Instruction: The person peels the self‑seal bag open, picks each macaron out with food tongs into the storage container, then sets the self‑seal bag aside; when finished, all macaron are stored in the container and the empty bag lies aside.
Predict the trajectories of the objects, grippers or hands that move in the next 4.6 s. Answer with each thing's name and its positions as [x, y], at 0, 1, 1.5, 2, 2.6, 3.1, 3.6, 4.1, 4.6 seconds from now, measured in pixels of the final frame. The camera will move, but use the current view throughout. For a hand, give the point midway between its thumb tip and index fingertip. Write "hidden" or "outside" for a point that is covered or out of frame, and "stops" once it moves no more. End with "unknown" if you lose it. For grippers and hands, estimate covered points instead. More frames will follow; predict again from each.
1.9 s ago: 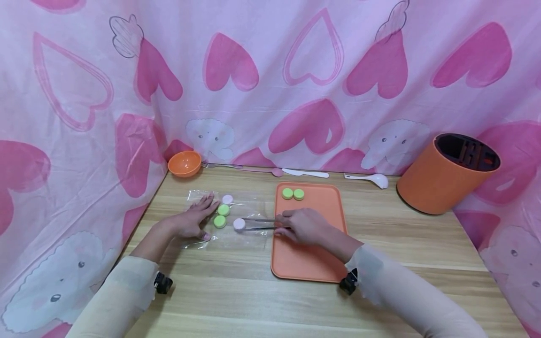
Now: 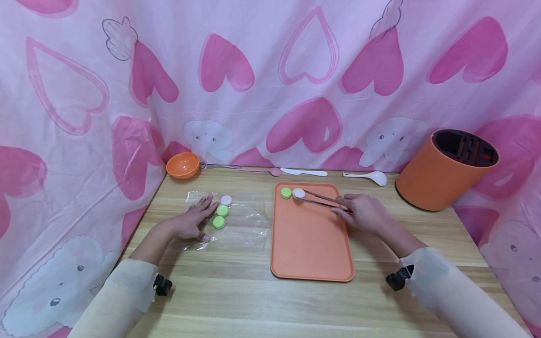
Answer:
metal food tongs: [323, 201] [331, 201] [332, 201] [331, 201] [326, 199] [303, 207] [286, 219] [278, 223] [267, 225]
right hand: [337, 209] [345, 210] [345, 211] [344, 211] [339, 208] [316, 214] [300, 225] [293, 231] [282, 233]

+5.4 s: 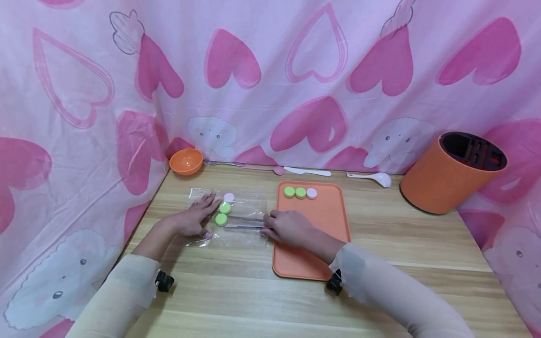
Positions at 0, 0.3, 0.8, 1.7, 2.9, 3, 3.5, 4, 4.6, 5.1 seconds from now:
metal food tongs: [250, 223] [247, 221] [245, 221] [266, 217] [303, 209] [306, 208] [312, 208] stops
green macaron: [221, 220] [221, 220] [221, 219] [243, 215] [279, 203] [282, 202] [289, 202] stops
right hand: [266, 231] [263, 229] [260, 228] [283, 225] [318, 219] [321, 219] [327, 219] stops

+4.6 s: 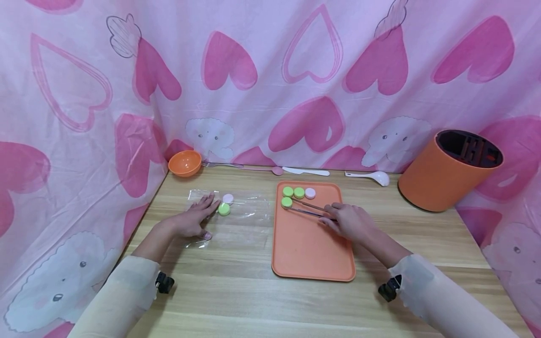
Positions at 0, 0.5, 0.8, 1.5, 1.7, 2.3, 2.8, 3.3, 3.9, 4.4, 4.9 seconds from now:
metal food tongs: [310, 209] [310, 209] [308, 209] [289, 215] [282, 218] [264, 219] [252, 215] [246, 213] [245, 213] [256, 212] [269, 210]
green macaron: [223, 209] [223, 209] [223, 209] [223, 209] [223, 209] [223, 209] [223, 209] [223, 209] [224, 208] [233, 208] [247, 206]
right hand: [325, 219] [325, 219] [324, 218] [304, 224] [298, 227] [280, 227] [268, 223] [262, 221] [261, 222] [271, 221] [283, 217]

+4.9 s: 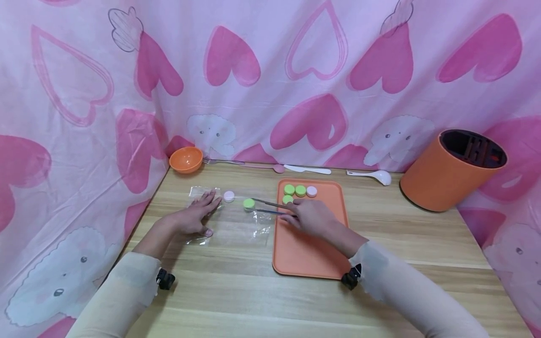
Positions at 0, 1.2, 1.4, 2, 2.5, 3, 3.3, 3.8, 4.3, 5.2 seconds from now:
metal food tongs: [270, 208] [303, 207] [308, 205] [320, 205] [323, 206] [322, 206] [323, 207] [322, 207] [321, 207] [313, 204]
green macaron: [249, 204] [280, 200] [285, 198] [297, 197] stops
right hand: [284, 215] [319, 214] [324, 214] [335, 216] [337, 216] [338, 216] [338, 217] [337, 219] [339, 219] [329, 216]

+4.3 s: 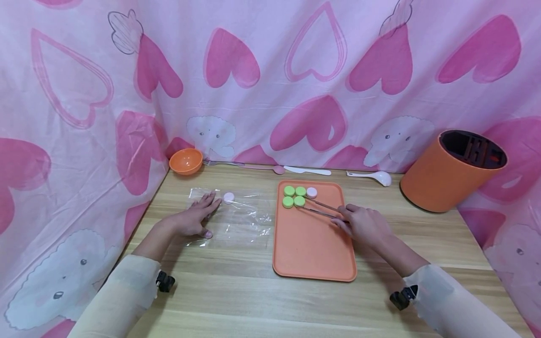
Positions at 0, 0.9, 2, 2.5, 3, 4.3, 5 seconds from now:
metal food tongs: [321, 208] [313, 205] [279, 212] [276, 209] [281, 208] [250, 203] [250, 202]
right hand: [339, 220] [329, 217] [294, 219] [291, 218] [295, 217] [264, 212] [265, 212]

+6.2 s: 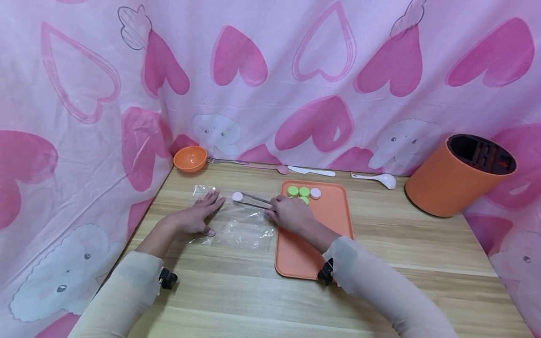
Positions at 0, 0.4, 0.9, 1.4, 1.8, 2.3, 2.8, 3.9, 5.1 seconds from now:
metal food tongs: [258, 203] [261, 204] [264, 204] [266, 204] [261, 204] [266, 204] [271, 206] [288, 205] [271, 208]
pink macaron: [238, 197] [240, 197] [241, 197] [243, 198] [242, 198] [244, 199] stops
right hand: [270, 213] [274, 214] [278, 215] [280, 215] [275, 215] [279, 216] [284, 217] [302, 217] [284, 216]

